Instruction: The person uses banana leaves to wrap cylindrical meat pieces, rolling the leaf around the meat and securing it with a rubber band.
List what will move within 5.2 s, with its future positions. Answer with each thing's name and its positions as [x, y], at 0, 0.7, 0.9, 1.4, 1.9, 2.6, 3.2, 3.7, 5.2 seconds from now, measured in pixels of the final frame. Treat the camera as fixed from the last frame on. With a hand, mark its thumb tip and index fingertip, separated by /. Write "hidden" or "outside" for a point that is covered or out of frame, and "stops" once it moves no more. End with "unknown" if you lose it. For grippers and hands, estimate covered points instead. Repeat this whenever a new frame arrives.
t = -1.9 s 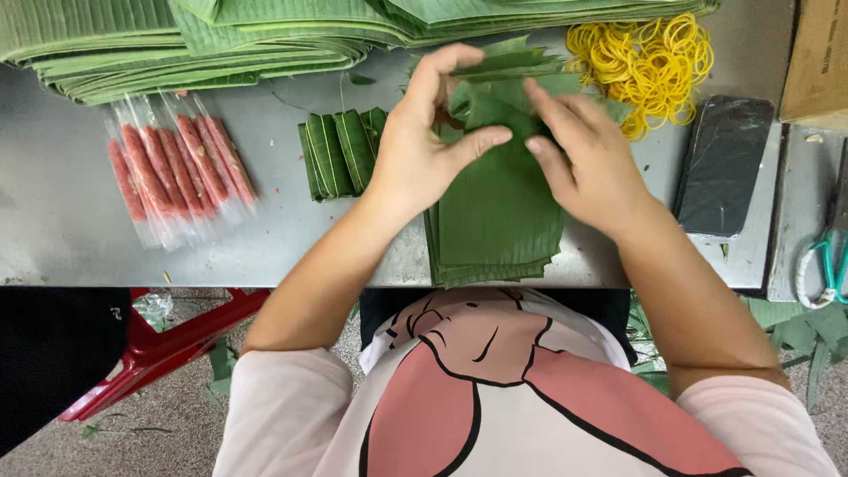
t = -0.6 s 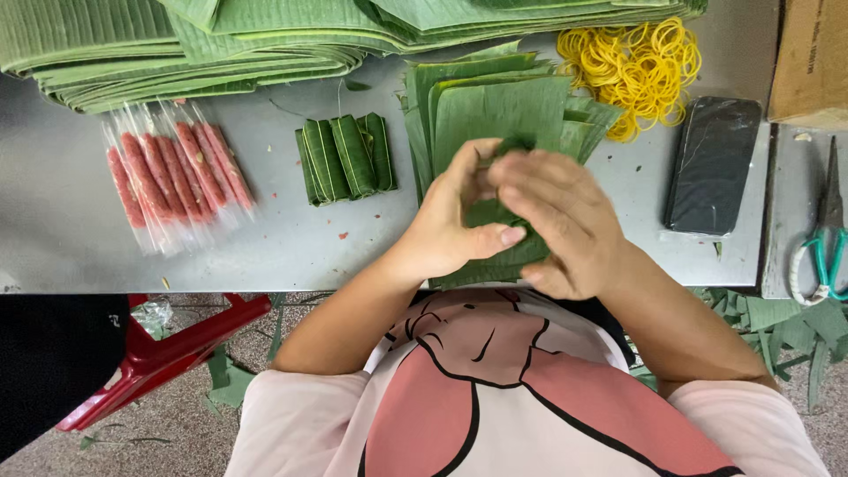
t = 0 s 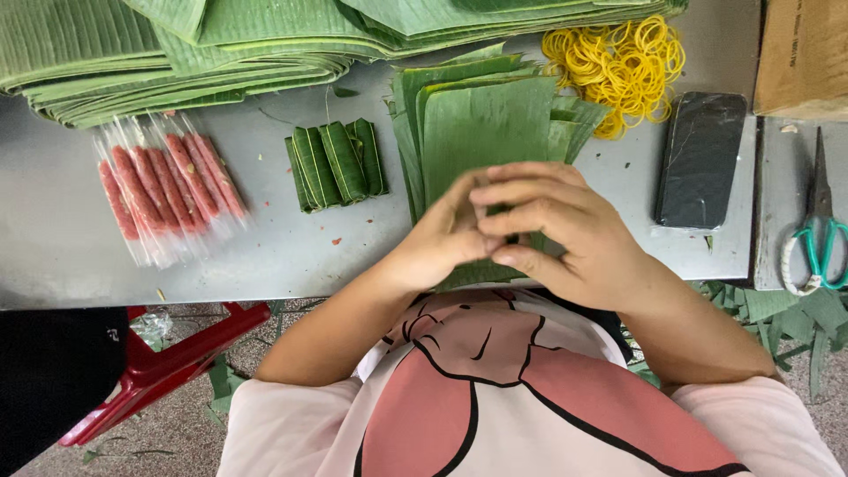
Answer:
rolled banana leaf parcel: [510, 225] [530, 242] [526, 234] [500, 227] [492, 216] [497, 208] [463, 178] [418, 172] [307, 150]
yellow rubber band: hidden hidden hidden hidden [658, 60] [534, 179] [463, 187] [465, 209] hidden
left hand: [499, 234]/[506, 177] [503, 278]/[533, 187] [520, 281]/[514, 178] [513, 281]/[481, 167] [503, 282]/[471, 156] [490, 281]/[498, 146] [475, 247]/[435, 124] [465, 220]/[383, 121] [358, 214]/[330, 150]
right hand: [498, 252]/[496, 219] [551, 198]/[541, 183] [537, 186]/[527, 185] [647, 50]/[649, 44] [632, 55]/[639, 47] [546, 178]/[547, 162] [498, 259]/[508, 260] [589, 271]/[547, 264] unknown

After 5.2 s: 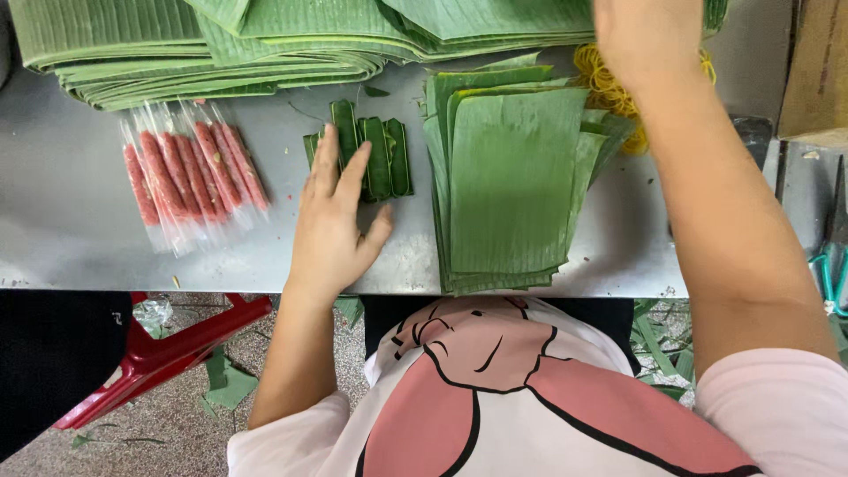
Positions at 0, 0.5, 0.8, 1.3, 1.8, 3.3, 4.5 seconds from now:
banana leaf wrapper: hidden [504, 108] [435, 77] [543, 114] [445, 120] [499, 146] [499, 146]
long banana leaf strip: hidden hidden hidden hidden hidden [649, 138] [598, 127]
left hand: [385, 210]/[364, 146] [458, 97]/[473, 90] [403, 77]/[413, 81] [522, 203]/[498, 112] [429, 104]/[458, 92] [552, 230]/[568, 221] [367, 204]/[353, 195]

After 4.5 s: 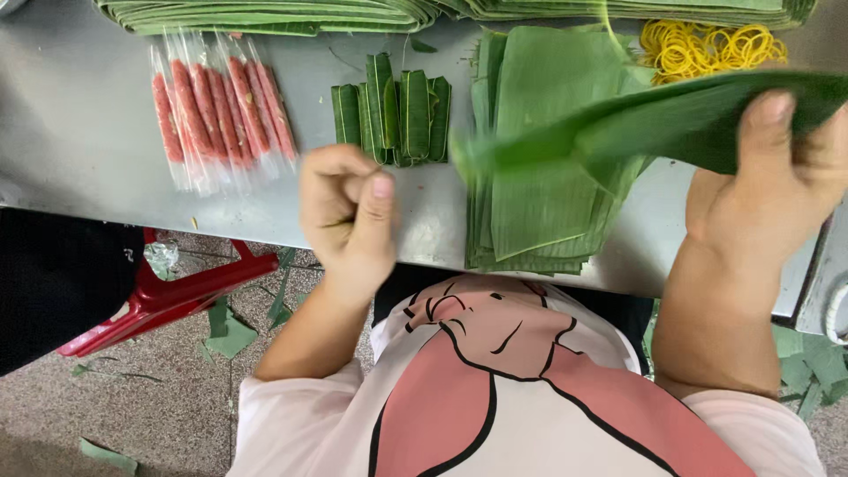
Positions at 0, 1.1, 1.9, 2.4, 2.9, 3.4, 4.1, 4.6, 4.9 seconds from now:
banana leaf wrapper: [550, 126] [550, 126] [566, 145] [564, 136] [567, 161] [567, 149] [571, 138] [562, 112] [571, 127]
long banana leaf strip: [656, 122] [551, 115] [557, 108] [556, 98] [551, 138] [552, 124] [556, 111] hidden hidden
plastic-wrapped pink meat stick: [276, 110] [538, 194] hidden hidden hidden hidden hidden hidden hidden
left hand: [400, 177]/[386, 165] [491, 178]/[502, 177] [528, 192]/[533, 170] [524, 167]/[522, 145] [515, 255]/[519, 241] [540, 167]/[534, 134] [538, 178]/[542, 147] [532, 139]/[547, 83] [571, 161]/[567, 87]
right hand: [744, 107]/[750, 97] [573, 201]/[574, 218] [555, 195]/[555, 172] [561, 176]/[554, 160] [551, 219]/[550, 191] [544, 215]/[547, 180] [555, 176]/[559, 146] [551, 139]/[561, 99] [587, 153]/[602, 78]

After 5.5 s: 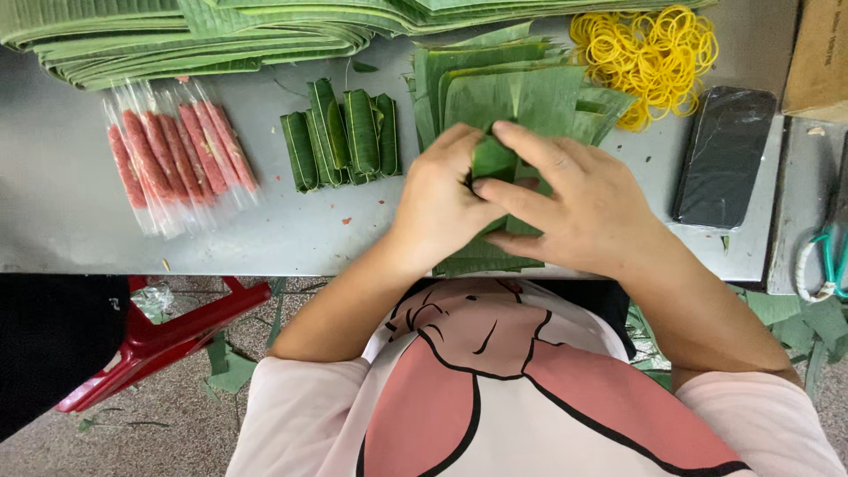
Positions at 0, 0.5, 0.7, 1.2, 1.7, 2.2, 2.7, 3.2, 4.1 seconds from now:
banana leaf wrapper: [493, 172] [520, 191] [517, 198] [533, 231] [561, 223] [534, 212] [534, 219] [513, 187] [448, 176]
yellow rubber band: hidden hidden hidden hidden hidden hidden [657, 102] [544, 171] [507, 206]
left hand: [520, 187]/[510, 149] [512, 258]/[503, 130] [512, 240]/[515, 155] [508, 230]/[541, 218] [526, 264]/[567, 178] [534, 268]/[518, 148] [530, 274]/[516, 155] [497, 250]/[522, 129] [499, 220]/[395, 115]
right hand: [498, 232]/[486, 185] [521, 253]/[508, 166] [511, 264]/[507, 182] [507, 245]/[509, 207] [591, 182]/[575, 173] [661, 158]/[699, 123] [649, 97]/[648, 88] [545, 185]/[551, 178] [654, 218]/[552, 180]

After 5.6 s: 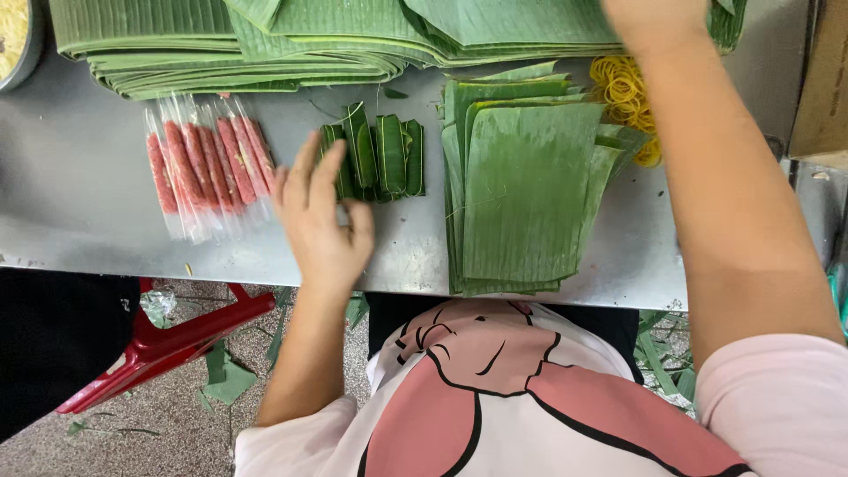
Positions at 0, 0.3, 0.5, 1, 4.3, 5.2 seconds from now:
pale banana leaf sheet: hidden hidden [579, 91] [401, 59] [541, 154] [541, 154]
glossy dark banana leaf: hidden hidden hidden hidden [633, 54] [545, 71]
left hand: [356, 203]/[341, 143] [478, 146]/[475, 90] [476, 97]/[484, 77] [378, 64]/[402, 65] [511, 114]/[512, 77] [476, 53]/[498, 44]

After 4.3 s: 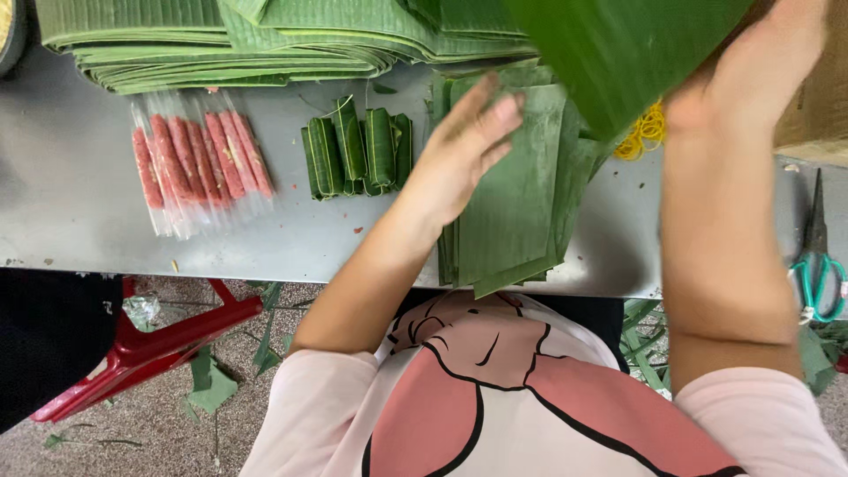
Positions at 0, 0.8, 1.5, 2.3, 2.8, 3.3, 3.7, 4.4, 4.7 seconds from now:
glossy dark banana leaf: [623, 53] [536, 70] [519, 87] [458, 138] [515, 194] [525, 206] [516, 160] [532, 162] [532, 162]
plastic-wrapped pink meat stick: [253, 154] [253, 154] [253, 154] [253, 154] [253, 154] [253, 154] [260, 128] [512, 189] [523, 200]
left hand: [502, 113]/[502, 75] [466, 51]/[488, 42] [474, 51]/[496, 45] [458, 173]/[499, 127] [506, 170]/[527, 168] [490, 213]/[476, 192] [270, 123]/[255, 140] [462, 178]/[492, 180] [481, 195]/[467, 207]
right hand: outside [631, 73]/[608, 53] [554, 111]/[555, 114] [621, 41]/[589, 35] [520, 273]/[515, 204] [560, 189]/[563, 166] [508, 226]/[491, 201] [558, 204]/[556, 219] [554, 205]/[574, 220]

